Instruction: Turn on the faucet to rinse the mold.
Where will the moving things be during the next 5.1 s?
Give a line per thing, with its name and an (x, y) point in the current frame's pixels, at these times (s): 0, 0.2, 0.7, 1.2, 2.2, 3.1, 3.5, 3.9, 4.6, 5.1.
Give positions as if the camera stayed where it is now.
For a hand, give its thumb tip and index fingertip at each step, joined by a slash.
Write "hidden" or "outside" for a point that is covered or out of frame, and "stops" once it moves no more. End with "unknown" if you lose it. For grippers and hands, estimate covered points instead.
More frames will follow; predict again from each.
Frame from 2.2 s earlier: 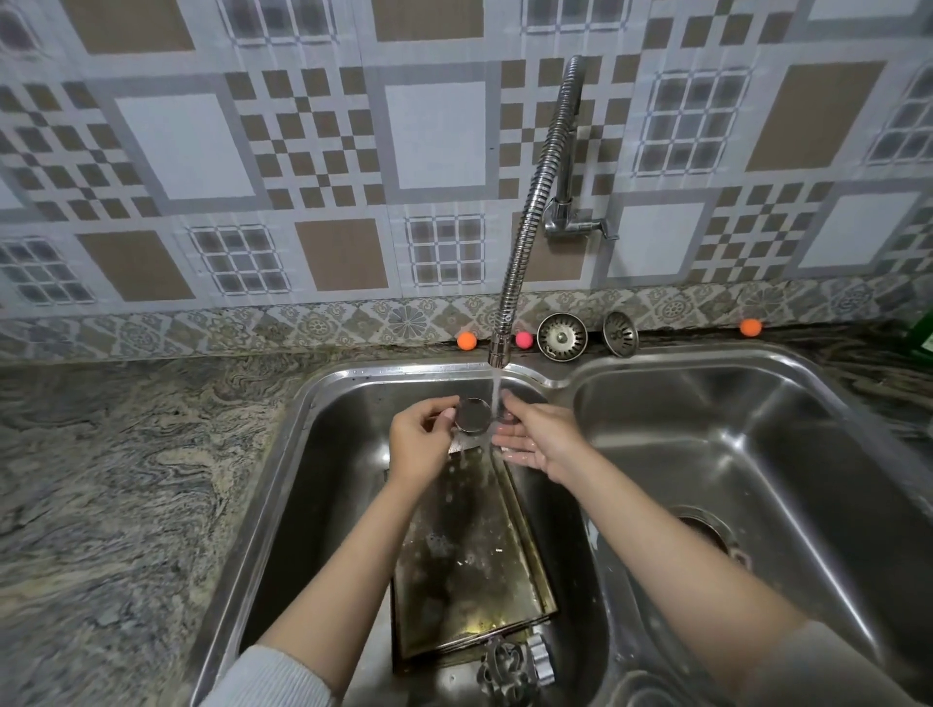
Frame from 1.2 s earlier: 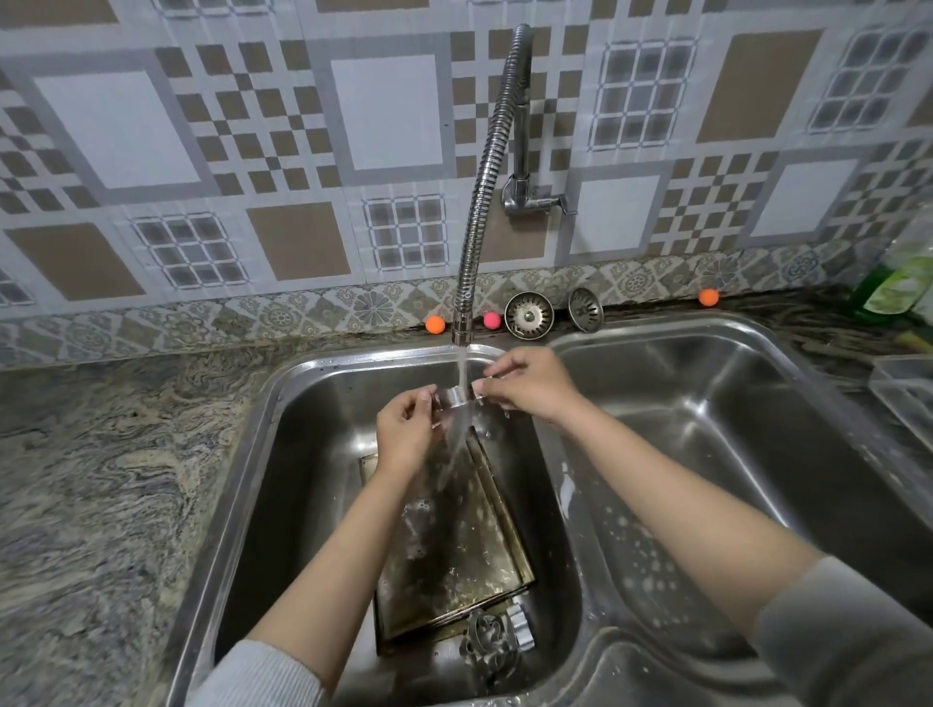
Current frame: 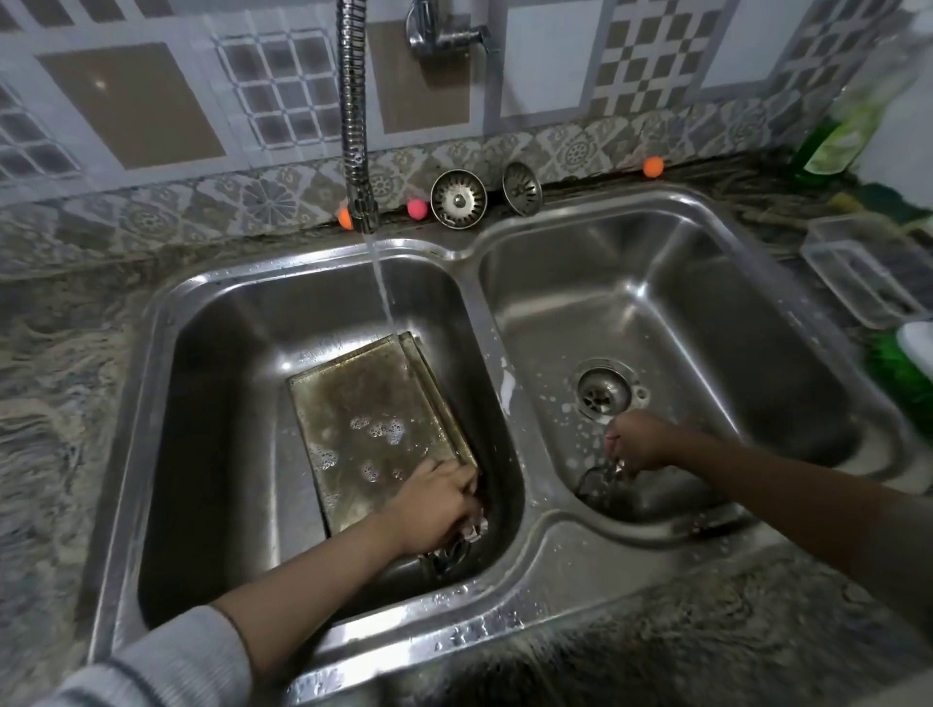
small fluted metal mold: (475, 526) (481, 504) (421, 322) (396, 301) (353, 297) (371, 297) (408, 281) (595, 401) hidden hidden
flower-shaped metal mold: hidden hidden hidden hidden hidden hidden hidden hidden (450, 513) (404, 365)
left hand: (469, 537)/(465, 531) (472, 501)/(470, 506) (410, 330)/(408, 331) (383, 300)/(390, 294) (337, 289)/(360, 302) (388, 323)/(355, 264) (410, 387)/(396, 347) (429, 549)/(472, 493) (458, 529)/(460, 513) (420, 385)/(420, 344)
right hand: (629, 467)/(613, 463) (610, 440)/(591, 431) (433, 326)/(430, 311) (410, 298)/(411, 291) (371, 294)/(375, 284) (377, 312)/(375, 293) (417, 302)/(411, 265) (602, 425)/(587, 405) (559, 424)/(552, 384) (415, 369)/(421, 341)

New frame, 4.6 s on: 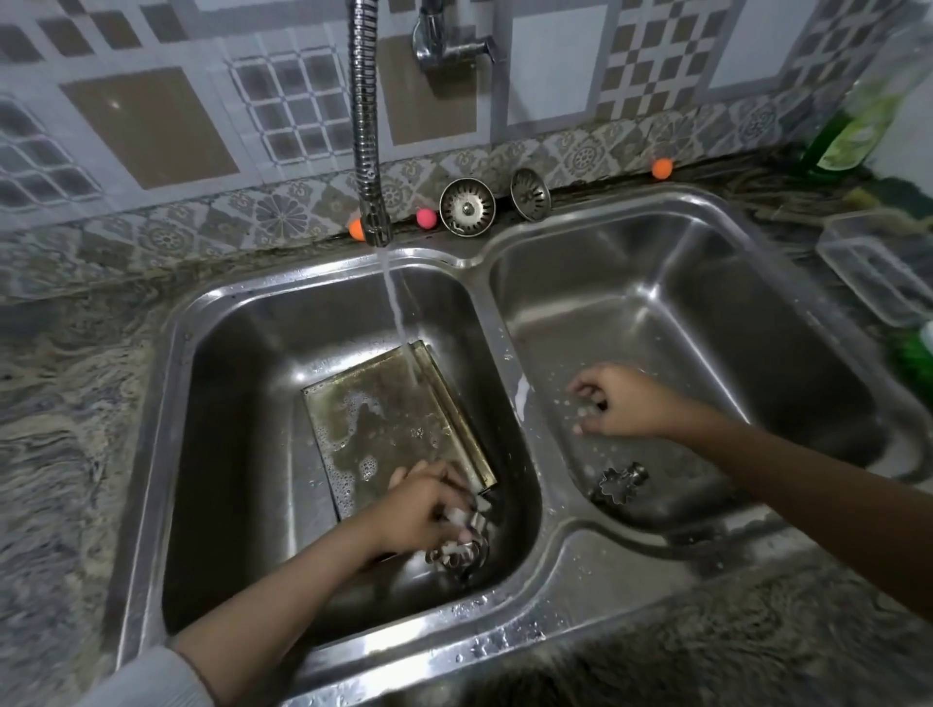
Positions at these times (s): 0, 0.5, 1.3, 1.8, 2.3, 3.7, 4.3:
flower-shaped metal mold: (466, 522) (417, 375) (402, 317) (394, 307) (381, 303) (614, 403) hidden
left hand: (475, 538)/(476, 521) (434, 395)/(433, 354) (388, 299)/(385, 294) (368, 294)/(374, 303) (367, 296)/(366, 284) (457, 443)/(468, 417) (443, 557)/(483, 500)
right hand: (574, 430)/(565, 390) (428, 379)/(434, 350) (404, 299)/(410, 312) (400, 300)/(406, 300) (388, 301)/(395, 285) (622, 431)/(611, 392) (630, 484)/(595, 437)

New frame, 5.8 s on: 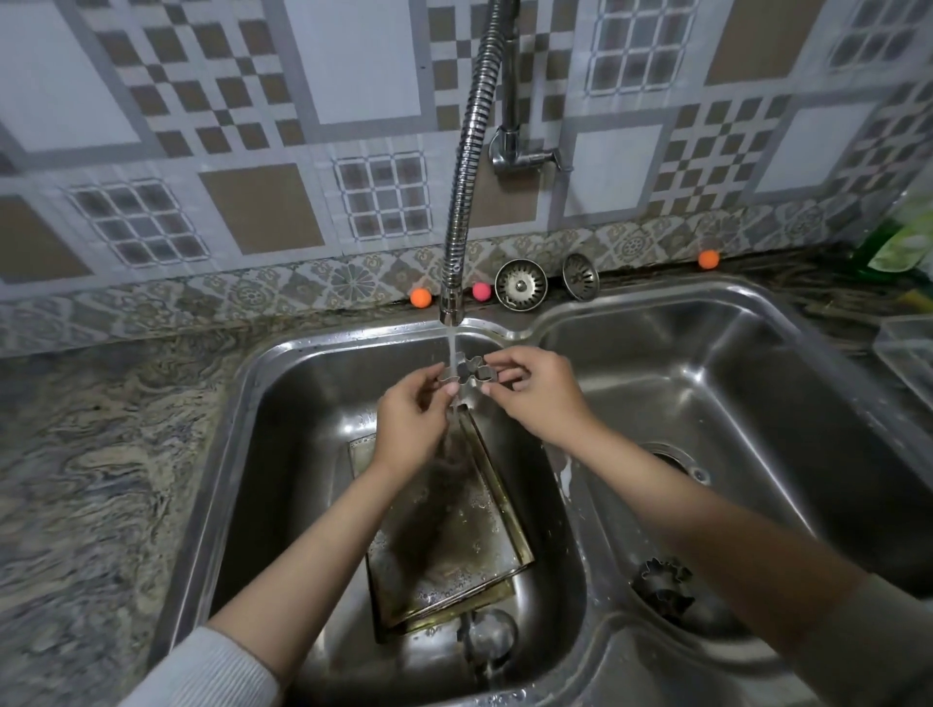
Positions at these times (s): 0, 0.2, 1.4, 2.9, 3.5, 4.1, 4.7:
figure-shaped metal mold: (471, 373) (466, 376) (430, 388) (442, 355) (494, 373) (436, 365) (626, 465)
left hand: (454, 384)/(444, 364) (462, 392)/(442, 362) (426, 369)/(401, 357) (426, 372)/(412, 346) (472, 373)/(472, 366) (411, 357)/(420, 367) (492, 434)/(496, 425)
right hand: (481, 386)/(482, 358) (480, 387)/(482, 359) (450, 377)/(452, 378) (466, 339)/(465, 353) (507, 377)/(511, 375) (450, 356)/(460, 374) (644, 449)/(644, 451)

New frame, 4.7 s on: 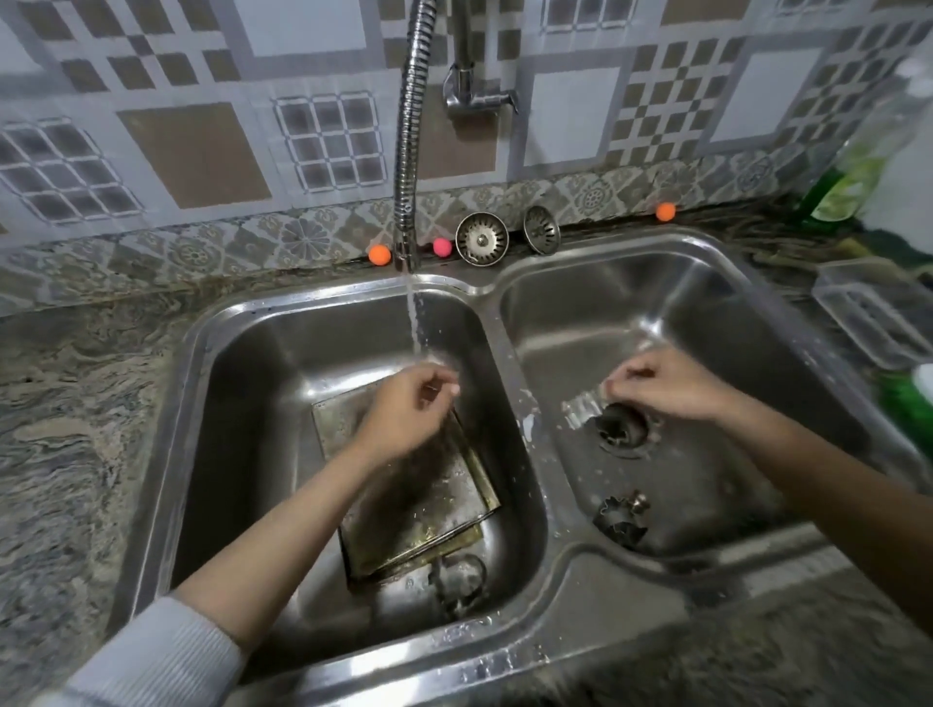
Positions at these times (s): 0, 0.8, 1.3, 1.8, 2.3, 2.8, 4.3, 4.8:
figure-shaped metal mold: (585, 408) (637, 500) hidden hidden hidden hidden hidden hidden
large metal outline mold: (459, 582) (471, 551) (445, 412) (433, 358) (441, 335) (408, 334) (404, 329) (403, 340)
left hand: (456, 386)/(460, 378) (463, 573)/(482, 573) (471, 439)/(446, 376) (433, 371)/(405, 334) (432, 341)/(431, 322) (397, 334)/(376, 318) (393, 334)/(371, 317) (399, 363)/(378, 322)
right hand: (602, 393)/(602, 395) (643, 505)/(632, 494) (512, 404)/(500, 384) (456, 354)/(454, 345) (462, 326)/(465, 337) (428, 321)/(435, 335) (426, 335)/(434, 316) (428, 367)/(433, 331)

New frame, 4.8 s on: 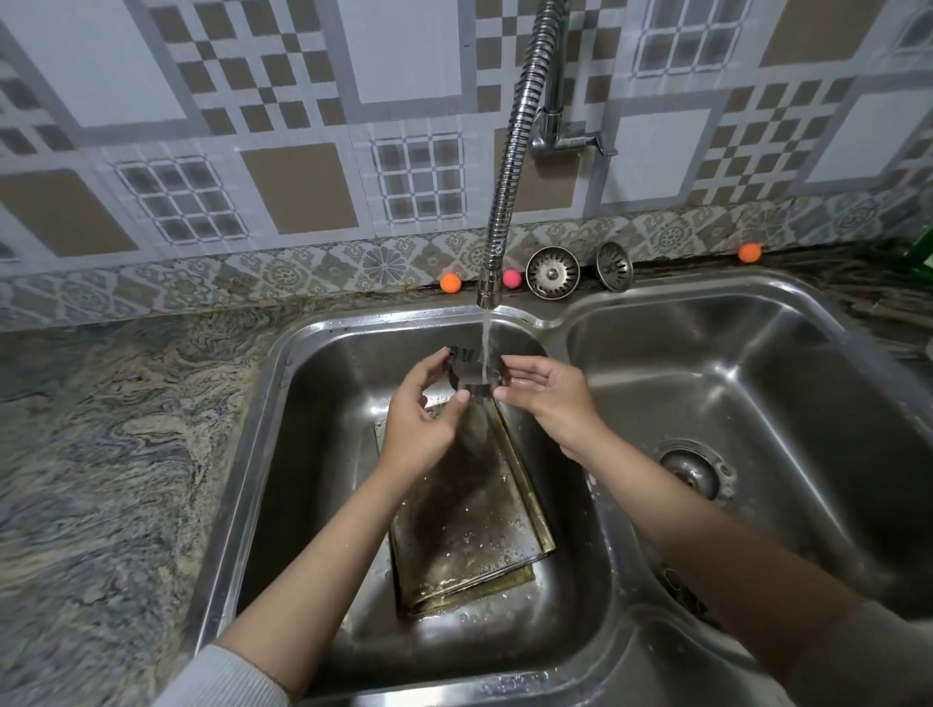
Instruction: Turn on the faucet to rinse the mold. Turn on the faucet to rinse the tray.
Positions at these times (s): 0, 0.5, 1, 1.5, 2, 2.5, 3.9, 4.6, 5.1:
large metal outline mold: (477, 372) (472, 388) (575, 412) (691, 568) (690, 574) (684, 562) (677, 567) stops
tarnished rectangular metal tray: (465, 504) (465, 504) (465, 504) (465, 504) (469, 494) (468, 501) (493, 419) (498, 406) (557, 434)
left hand: (468, 392)/(450, 350) (472, 408)/(451, 367) (529, 446)/(518, 392) (469, 564)/(452, 486) (442, 535)/(411, 490) (408, 530)/(399, 499) (413, 388)/(405, 347) (434, 391)/(418, 340) (481, 419)/(479, 360)
right hand: (495, 398)/(502, 363) (492, 413)/(494, 380) (583, 430)/(574, 392) (717, 597)/(694, 556) (727, 592)/(695, 567) (699, 571)/(667, 523) (519, 391)/(539, 357) (527, 388)/(545, 334) (516, 366)/(522, 322)

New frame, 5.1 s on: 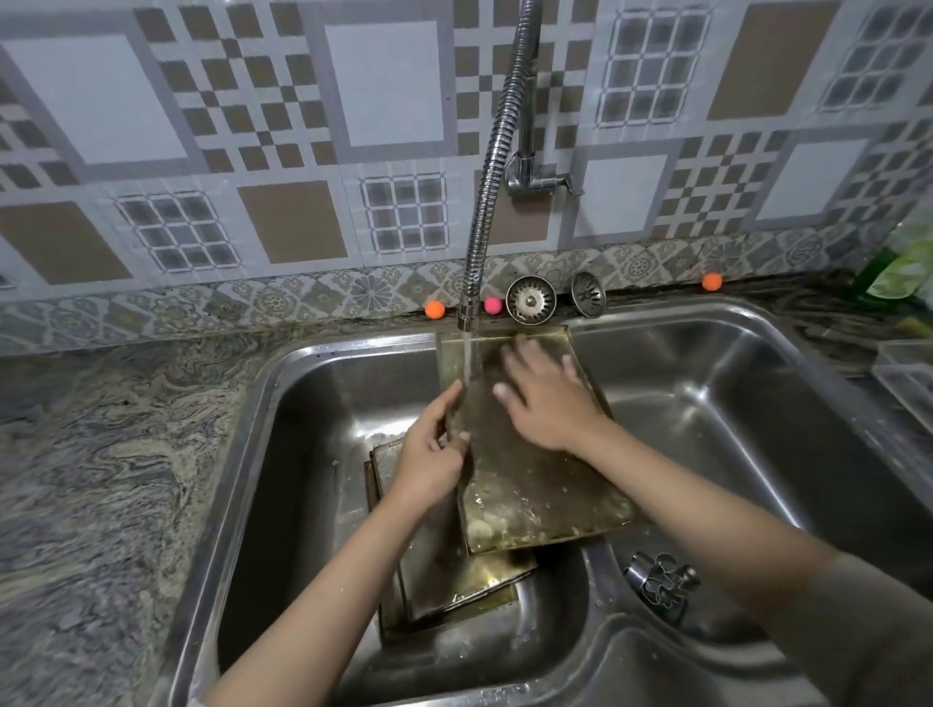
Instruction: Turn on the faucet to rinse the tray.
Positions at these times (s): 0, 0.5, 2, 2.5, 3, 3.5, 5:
tarnished rectangular metal tray: (528, 442) (505, 438) (471, 422) (449, 404) (465, 412) (441, 395) (643, 322)
left hand: (463, 437)/(461, 380) (443, 434)/(428, 381) (428, 420)/(407, 370) (398, 417)/(375, 367) (415, 423)/(402, 369) (391, 414)/(376, 363) (425, 517)/(411, 498)
right hand: (496, 386)/(502, 345) (459, 394)/(464, 353) (466, 412)/(460, 370) (485, 403)/(482, 355) (488, 402)/(488, 353) (486, 422)/(479, 370) (669, 388)/(653, 342)

